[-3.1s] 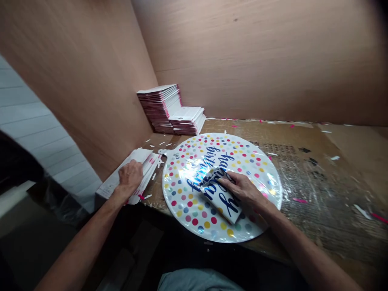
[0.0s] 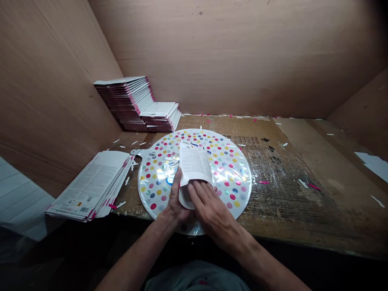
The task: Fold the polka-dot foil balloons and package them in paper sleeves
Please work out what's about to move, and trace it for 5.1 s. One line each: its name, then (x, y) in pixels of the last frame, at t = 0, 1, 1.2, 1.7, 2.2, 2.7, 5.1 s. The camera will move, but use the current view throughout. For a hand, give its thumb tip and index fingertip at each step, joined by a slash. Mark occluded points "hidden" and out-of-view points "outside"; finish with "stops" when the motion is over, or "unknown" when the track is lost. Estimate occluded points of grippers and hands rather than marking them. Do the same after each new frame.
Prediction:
white printed paper sleeve: (195, 168) (219, 196) (221, 198) (225, 194) (223, 189) (213, 179) (158, 107)
left hand: (182, 168)/(206, 176) (223, 199)/(225, 188) (227, 202)/(229, 191) (231, 218)/(226, 211) (221, 206)/(214, 206) (213, 193)/(209, 189) (148, 162)/(147, 164)
right hand: (198, 209)/(188, 196) (222, 215)/(225, 216) (224, 215)/(229, 218) (247, 241)/(237, 228) (235, 217)/(234, 209) (224, 209)/(221, 201) (153, 156)/(157, 160)

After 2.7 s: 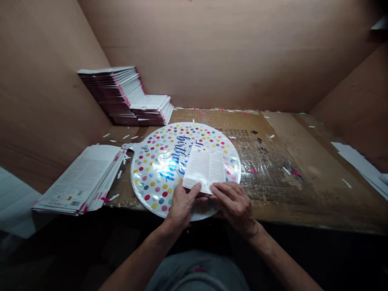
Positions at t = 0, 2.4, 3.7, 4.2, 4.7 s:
white printed paper sleeve: (204, 169) (149, 100) stops
polka-dot foil balloon: (185, 164) (186, 164) (203, 158) (199, 153) (203, 137)
left hand: (204, 181)/(201, 178) (140, 155)/(139, 158) unknown
right hand: (214, 195)/(211, 188) (145, 149)/(149, 152) (225, 173)/(217, 154) (222, 167)/(214, 164) unknown

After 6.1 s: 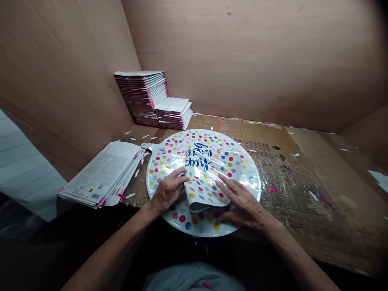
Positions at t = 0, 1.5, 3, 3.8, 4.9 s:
polka-dot foil balloon: (209, 178) (192, 169) (210, 179) (208, 190) (199, 180)
white printed paper sleeve: (100, 172) (100, 172) (145, 155) (179, 155) (174, 152)
left hand: (184, 184)/(190, 182) (172, 170)/(185, 167) (148, 164)/(152, 165) (186, 177)/(184, 180) (175, 168)/(177, 171)
right hand: (220, 213)/(214, 184) (209, 180)/(201, 180) (209, 162)/(213, 167) (202, 177)/(208, 179) (197, 167)/(201, 162)

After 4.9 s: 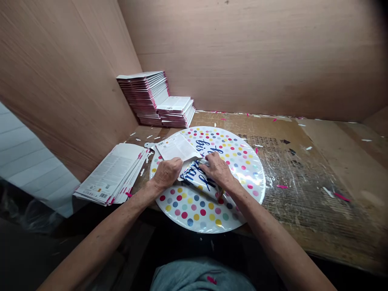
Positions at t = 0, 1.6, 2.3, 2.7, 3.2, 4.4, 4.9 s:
white printed paper sleeve: (176, 150) (203, 164) (227, 195) (227, 192) (232, 190) (216, 165) (192, 133)
left hand: (178, 166)/(180, 169) (193, 160)/(215, 167) (230, 195)/(233, 190) (231, 196)/(234, 189) (235, 195)/(234, 189) (216, 181)/(214, 178) (181, 141)/(181, 147)
right hand: (200, 164)/(205, 159) (196, 192)/(195, 179) (237, 216)/(232, 211) (228, 210)/(232, 211) (250, 244)/(247, 225) (219, 191)/(220, 187) (198, 173)/(201, 179)

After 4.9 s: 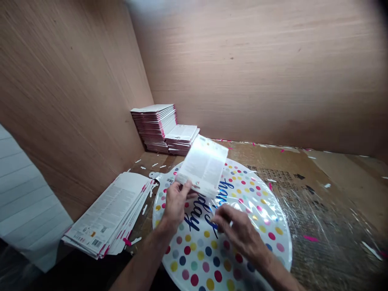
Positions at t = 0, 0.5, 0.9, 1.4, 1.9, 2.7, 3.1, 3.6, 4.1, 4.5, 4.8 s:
white printed paper sleeve: (203, 165) (183, 131) stops
polka-dot foil balloon: (218, 217) (218, 217) (222, 214) (222, 215) (206, 212) (236, 219) (253, 219) (261, 223) (244, 194) (241, 186) (240, 182)
left hand: (193, 178)/(193, 183) (172, 171)/(166, 176) (161, 218)/(157, 229) (162, 190)/(165, 192) (178, 216)/(175, 208) (225, 290)/outside (275, 257)/(256, 270) (278, 240)/outside (215, 201)/(218, 201) (207, 190)/(204, 182) (203, 189)/(202, 182)

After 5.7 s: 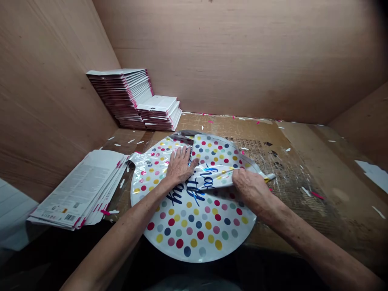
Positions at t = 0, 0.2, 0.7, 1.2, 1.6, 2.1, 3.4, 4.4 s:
polka-dot foil balloon: (223, 166) (224, 161) (207, 182) (183, 174) (179, 174) (188, 179) (199, 174) (202, 195)
white printed paper sleeve: (79, 187) (79, 187) (79, 187) (79, 187) (79, 187) (79, 187) (77, 189) (172, 164)
left hand: (198, 159)/(190, 148) (198, 157)/(190, 148) (190, 189)/(199, 184) (169, 189)/(169, 180) (175, 187)/(174, 172) (169, 176)/(184, 174) (112, 172)/(109, 180) (180, 184)/(177, 184)
right hand: (239, 178)/(234, 179) (259, 181)/(254, 184) (209, 225)/(202, 190) (199, 173)/(201, 179) (188, 174)/(193, 167) (203, 193)/(193, 191) (202, 165)/(206, 167) (197, 176)/(202, 181)

